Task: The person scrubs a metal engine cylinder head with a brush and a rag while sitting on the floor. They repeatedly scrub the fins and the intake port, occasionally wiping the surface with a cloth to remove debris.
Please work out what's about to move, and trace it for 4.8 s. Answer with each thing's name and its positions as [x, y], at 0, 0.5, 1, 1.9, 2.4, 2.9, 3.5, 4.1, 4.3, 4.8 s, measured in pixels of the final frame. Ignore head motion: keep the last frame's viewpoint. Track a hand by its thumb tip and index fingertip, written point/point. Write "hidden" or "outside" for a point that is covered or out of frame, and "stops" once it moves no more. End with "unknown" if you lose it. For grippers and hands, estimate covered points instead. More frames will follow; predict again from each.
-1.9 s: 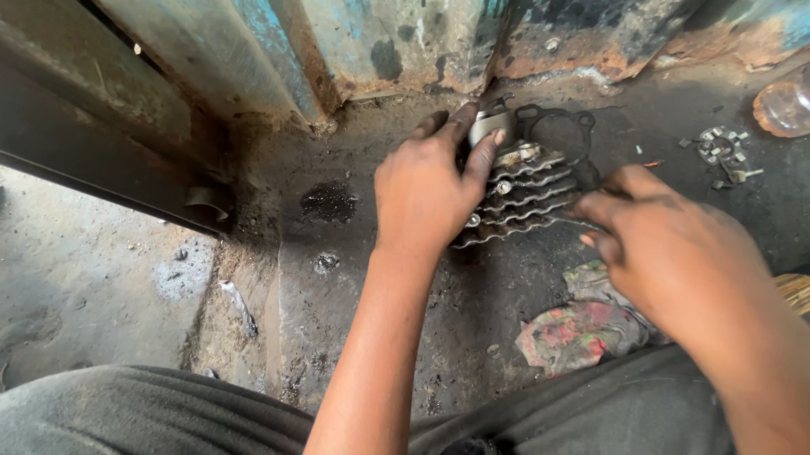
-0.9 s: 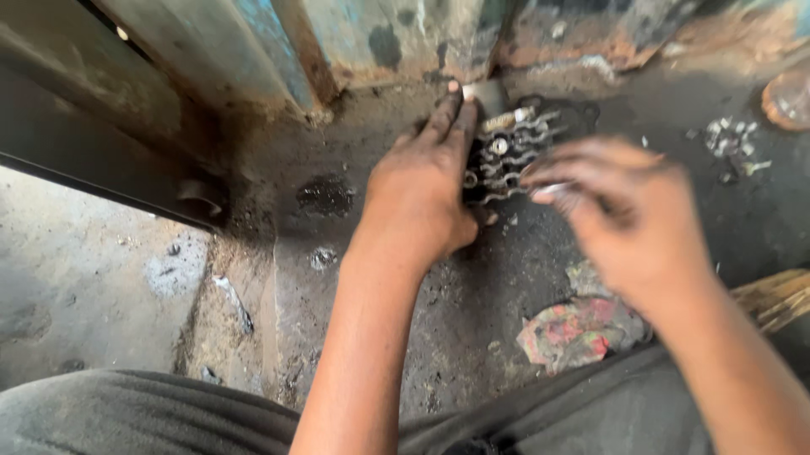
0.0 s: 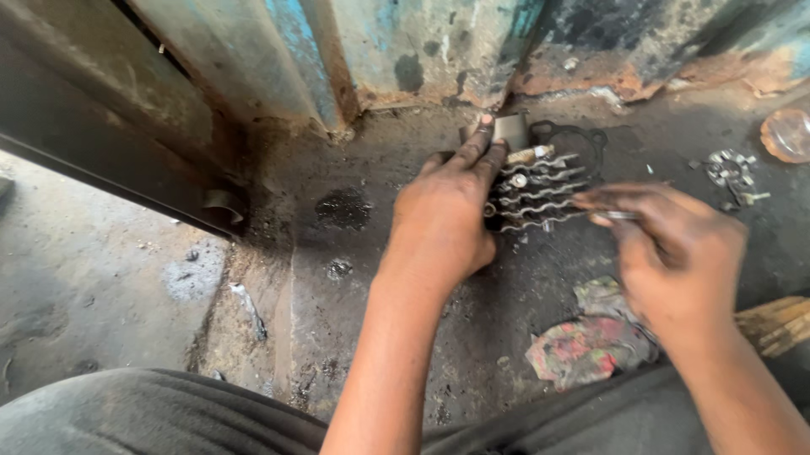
flat hacksaw blade piece: [614, 215] [578, 227] [566, 234] [562, 263] [660, 195] [574, 233] [628, 221] [578, 237] [617, 230] [588, 230]
left hand: [471, 230]/[498, 144] [470, 227]/[502, 144] [470, 229]/[499, 145] [475, 235]/[501, 147] [482, 234]/[498, 146] [485, 237]/[498, 147] [496, 245]/[501, 152] [482, 240]/[507, 151] [480, 247]/[507, 152] [481, 240]/[505, 155]
right hand: [618, 219]/[587, 204] [599, 230]/[573, 207] [568, 227]/[561, 216] [565, 263]/[557, 237] [634, 197]/[652, 193] [585, 244]/[581, 222] [631, 217]/[624, 215] [585, 239]/[569, 226] [603, 234]/[583, 229] [594, 244]/[572, 222]

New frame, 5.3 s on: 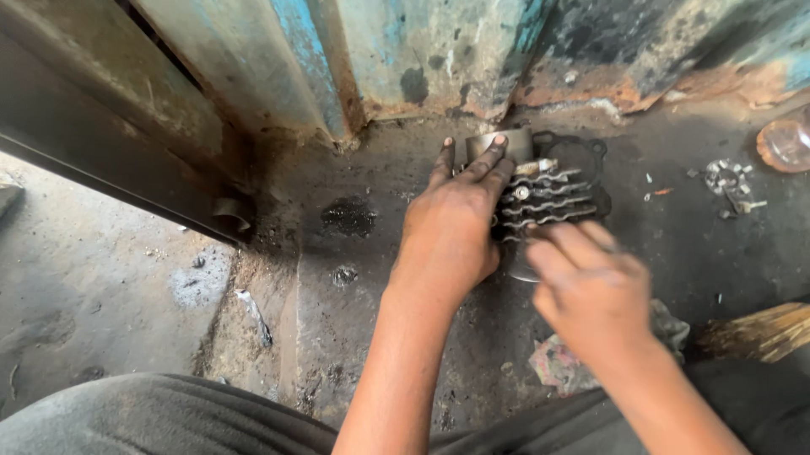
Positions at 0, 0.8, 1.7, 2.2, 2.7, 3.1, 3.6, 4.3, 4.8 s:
flat hacksaw blade piece: [523, 265] [546, 251] [578, 230] [570, 233] [561, 234] [548, 241] [560, 246] [591, 208] [549, 240]
right hand: [556, 267]/[541, 247] [565, 260]/[558, 240] [624, 260]/[595, 230] [610, 250]/[592, 223] [591, 251]/[586, 227] [579, 279]/[578, 258] [600, 289]/[590, 258] [620, 242]/[621, 244] [586, 285]/[585, 253]

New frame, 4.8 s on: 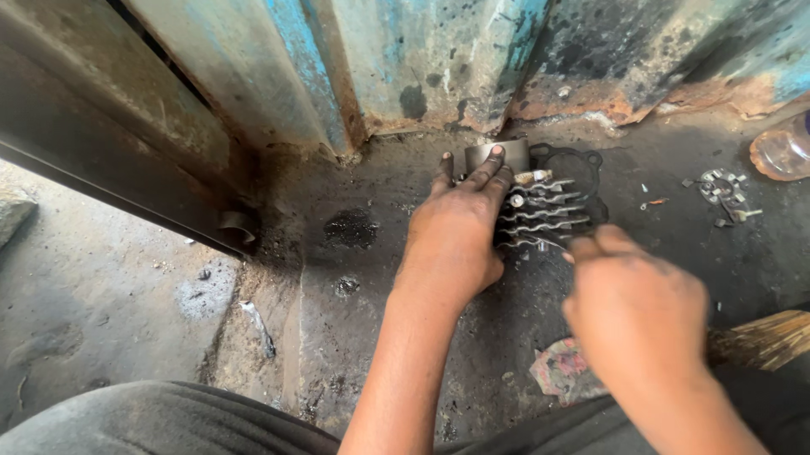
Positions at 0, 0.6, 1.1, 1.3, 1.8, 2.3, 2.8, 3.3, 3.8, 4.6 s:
flat hacksaw blade piece: [554, 245] [581, 240] [570, 233] [575, 228] [567, 229] [572, 231] [567, 223] [555, 228] [569, 226] [632, 211]
left hand: [477, 256]/[506, 164] [483, 251]/[505, 166] [484, 248]/[504, 163] [486, 247]/[506, 163] [484, 246]/[504, 163] [486, 247]/[506, 163] [487, 245]/[510, 159] stops
right hand: [592, 289]/[591, 258] [605, 269]/[618, 272] [593, 263]/[595, 251] [608, 254]/[599, 237] [600, 254]/[594, 237] [594, 255]/[593, 241] [592, 245]/[582, 224] [581, 267]/[580, 243] [591, 257]/[588, 238] [623, 217]/[623, 216]

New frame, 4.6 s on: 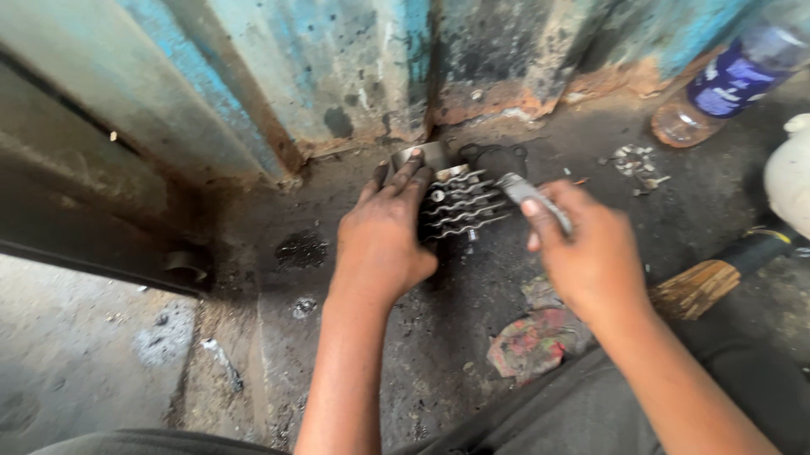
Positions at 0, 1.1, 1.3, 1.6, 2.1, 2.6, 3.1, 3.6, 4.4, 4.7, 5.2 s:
flat hacksaw blade piece: [535, 202] [592, 293] [598, 288] [607, 280] [602, 294] [597, 301] [564, 287] [562, 279] [557, 276] [558, 273] [554, 269]
dirty floral rag: [538, 336] [538, 336] [538, 336] [538, 336] [538, 336] [535, 334] [514, 343] [521, 330] [523, 328] stops
right hand: [527, 209]/[531, 208] [587, 308]/[577, 287] [604, 302]/[593, 283] [616, 295]/[600, 273] [601, 308]/[593, 291] [593, 312]/[602, 299] [558, 306]/[565, 280] [554, 294]/[557, 276] [549, 287]/[548, 266] [555, 283]/[551, 268] [544, 279]/[551, 259]

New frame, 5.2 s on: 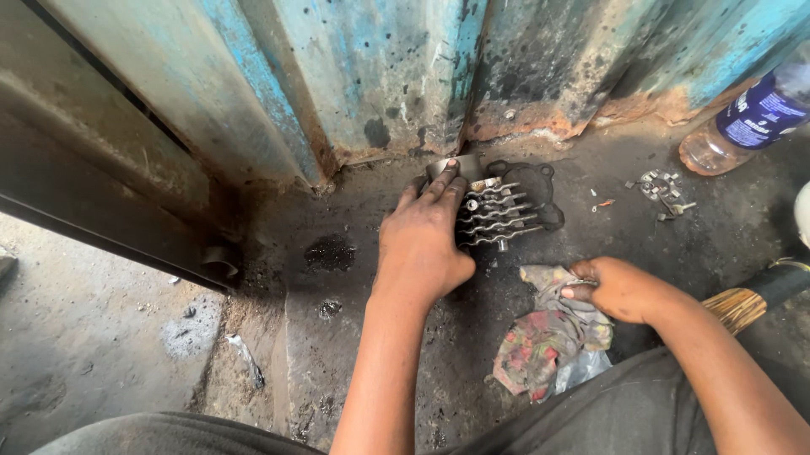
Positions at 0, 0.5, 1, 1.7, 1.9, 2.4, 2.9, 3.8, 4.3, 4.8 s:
flat hacksaw blade piece: [576, 284] [575, 281] [592, 278] [611, 262] [611, 264] [646, 303] [647, 284] [585, 303] [573, 278] [571, 222]
dirty floral rag: [551, 332] [551, 331] [558, 329] [565, 307] [556, 310] stops
left hand: [452, 250]/[457, 177] [451, 251]/[457, 180] [451, 253]/[454, 183] [449, 250]/[456, 180] [452, 247]/[459, 174] [449, 252]/[458, 176] [453, 250]/[458, 177] [454, 255]/[459, 176] [455, 261]/[457, 181] [459, 265]/[457, 186]
right hand: [566, 294]/[573, 275] [578, 287]/[574, 277] [610, 286]/[595, 276] [599, 270]/[587, 259] [596, 273]/[584, 261] [620, 242]/[580, 232] [634, 235]/[605, 211] [572, 296]/[554, 284] [580, 287]/[569, 261] [595, 242]/[578, 226]

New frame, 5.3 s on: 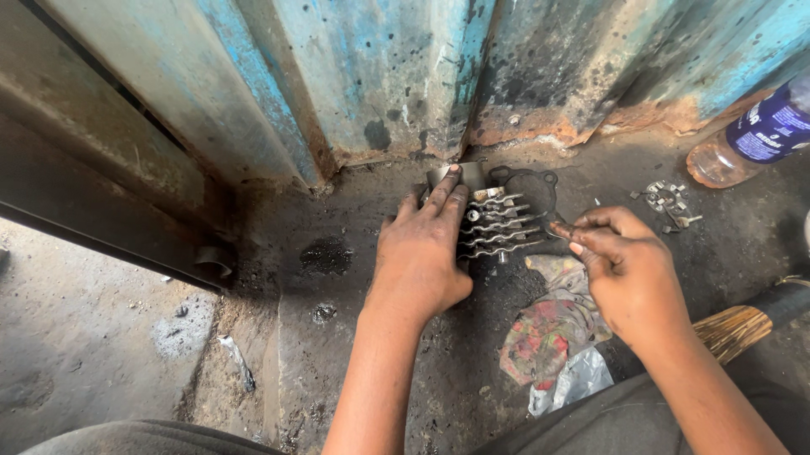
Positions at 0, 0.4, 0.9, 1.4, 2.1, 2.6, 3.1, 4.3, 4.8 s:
flat hacksaw blade piece: [566, 234] [547, 237] [547, 239] [547, 238] [582, 220] [551, 236] [543, 240] [559, 234] [545, 235]
left hand: [451, 276]/[459, 185] [463, 286]/[463, 191] [465, 287]/[465, 193] [467, 280]/[468, 184] [478, 261]/[461, 183] [472, 275]/[476, 187] [470, 279]/[477, 199] [471, 267]/[472, 192] [475, 272]/[474, 193]
right hand: [581, 249]/[573, 234] [559, 247]/[558, 235] [566, 256]/[562, 245] [554, 250]/[563, 242] [592, 220]/[592, 228] [557, 242]/[574, 237] [546, 249]/[564, 231] [562, 249]/[568, 245] [556, 245]/[568, 253]

